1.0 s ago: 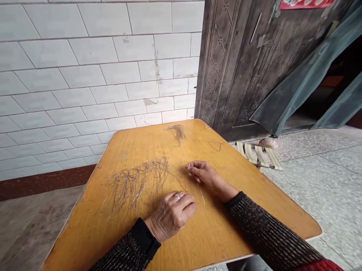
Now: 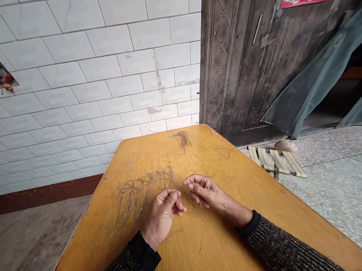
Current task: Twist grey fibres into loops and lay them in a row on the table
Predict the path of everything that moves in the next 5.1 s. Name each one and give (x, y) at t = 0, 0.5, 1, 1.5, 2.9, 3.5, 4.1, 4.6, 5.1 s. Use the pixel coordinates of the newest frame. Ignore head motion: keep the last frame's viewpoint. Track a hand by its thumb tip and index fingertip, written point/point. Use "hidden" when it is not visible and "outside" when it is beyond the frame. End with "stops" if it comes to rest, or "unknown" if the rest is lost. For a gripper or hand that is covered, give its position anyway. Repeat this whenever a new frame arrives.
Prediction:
thin grey fibre strand: (200, 203) (206, 205) (216, 202) (216, 202) (207, 214) (200, 218) (196, 218) (195, 221) (195, 222)
left hand: (178, 193)/(180, 196) (177, 194)/(177, 195) (174, 199)/(180, 198) (168, 197)/(172, 205) (174, 199)/(178, 201) (179, 200)/(183, 204) (173, 196)/(179, 198) (170, 196)/(176, 199) (171, 198)/(177, 202)
right hand: (189, 185)/(185, 186) (190, 189)/(188, 195) (196, 188)/(195, 194) (196, 188)/(197, 194) (188, 197)/(191, 202) (184, 204)/(186, 205) (181, 203)/(182, 207) (183, 209)/(185, 215) (179, 204)/(183, 215)

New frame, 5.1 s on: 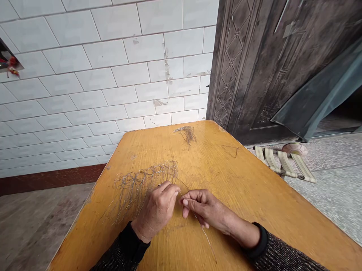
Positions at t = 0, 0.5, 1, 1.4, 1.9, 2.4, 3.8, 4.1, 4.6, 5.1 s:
thin grey fibre strand: (197, 218) (199, 225) (193, 217) (182, 205) (180, 203) (181, 196) (193, 214) (193, 207) (194, 204) (198, 201)
left hand: (173, 193)/(179, 197) (179, 198)/(182, 207) (177, 190)/(176, 196) (175, 187)/(173, 195) (171, 183)/(169, 190) (161, 175)/(163, 173) (192, 210)/(194, 219) (193, 208)/(193, 221) (193, 206)/(196, 217) (198, 212)/(201, 213)
right hand: (181, 199)/(185, 211) (182, 205)/(184, 214) (182, 203)/(178, 213) (179, 206)/(176, 214) (179, 209)/(176, 217) (182, 202)/(176, 210) (193, 184)/(194, 193) (193, 183)/(197, 193) (196, 181)/(198, 190) (198, 178)/(201, 186)

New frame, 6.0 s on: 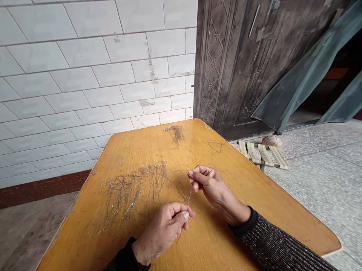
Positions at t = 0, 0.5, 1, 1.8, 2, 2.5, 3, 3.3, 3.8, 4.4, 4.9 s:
thin grey fibre strand: (189, 197) (193, 193) (196, 190) (192, 192) (193, 195) (194, 199) (196, 195) (194, 198) (188, 202) (187, 202) (190, 200)
left hand: (190, 212)/(193, 219) (192, 214)/(195, 222) (190, 216)/(195, 214) (164, 187)/(163, 183) (164, 188)/(162, 186) (152, 179)/(153, 185) (160, 186)/(161, 181) (164, 187)/(163, 179) (159, 183)/(160, 184) (152, 178)/(152, 184) (154, 181)/(155, 184)
right hand: (189, 172)/(193, 180) (194, 167)/(198, 175) (197, 163)/(201, 171) (187, 176)/(192, 184) (185, 176)/(190, 184) (182, 180)/(189, 187) (187, 174)/(193, 183) (186, 175)/(191, 184) (179, 186)/(187, 193) (178, 188)/(185, 195) (179, 185)/(187, 192)

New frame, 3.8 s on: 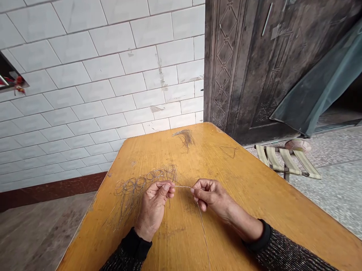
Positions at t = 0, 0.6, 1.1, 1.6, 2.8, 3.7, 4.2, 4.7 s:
thin grey fibre strand: (199, 206) (198, 207) (200, 205) (202, 201) (196, 206) (191, 149) (189, 140) hidden
left hand: (169, 185)/(170, 187) (162, 181)/(163, 186) (164, 184)/(166, 187) (152, 176)/(154, 181) (172, 193)/(177, 191) (170, 201)/(181, 192) (185, 204)/(189, 210) (185, 208)/(187, 214)
right hand: (190, 189)/(197, 197) (188, 192)/(196, 199) (190, 188)/(198, 197) (193, 181)/(201, 191) (187, 190)/(194, 198) (189, 144)/(192, 149) (186, 135)/(187, 135) unknown

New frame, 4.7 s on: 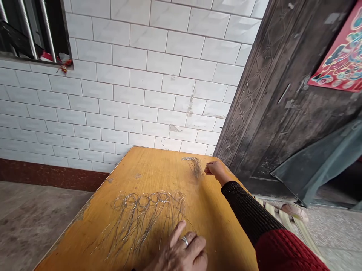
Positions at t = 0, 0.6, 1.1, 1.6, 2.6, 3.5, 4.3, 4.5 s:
thin grey fibre strand: (191, 225) (192, 226) (195, 224) (201, 225) (230, 267) (218, 257) (224, 256) (227, 258)
left hand: (202, 254)/(201, 262) (179, 217)/(186, 215) (173, 208)/(176, 203) (189, 216)/(188, 221) (197, 227)/(199, 227) (197, 239)/(195, 223) (189, 227)/(193, 229) (187, 226)/(190, 229)

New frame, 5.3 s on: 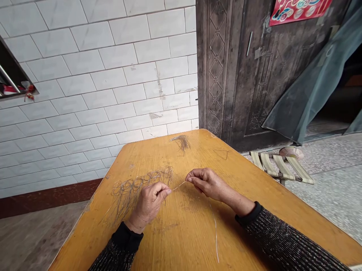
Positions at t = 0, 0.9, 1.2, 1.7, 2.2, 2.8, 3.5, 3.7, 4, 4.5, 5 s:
thin grey fibre strand: (206, 197) (205, 196) (199, 205) (206, 208) (209, 205) (196, 214) (193, 219) (194, 223) (193, 218) (192, 211) (189, 213)
left hand: (169, 189)/(168, 197) (159, 180)/(162, 182) (174, 196)/(175, 194) (173, 196)/(173, 203) (164, 188)/(162, 196) (175, 195)/(176, 195) (169, 192)/(172, 196) (170, 193)/(174, 197) (172, 193)/(176, 198) (170, 191)/(173, 191) (170, 191)/(175, 194)
right hand: (189, 179)/(189, 185) (189, 177)/(189, 183) (184, 186)/(183, 192) (185, 187)/(186, 195) (189, 181)/(191, 188) (179, 194)/(180, 193) (181, 201)/(182, 205) (182, 205)/(181, 208) (177, 199)/(182, 202) (178, 194)/(179, 190) (178, 194)/(177, 191)

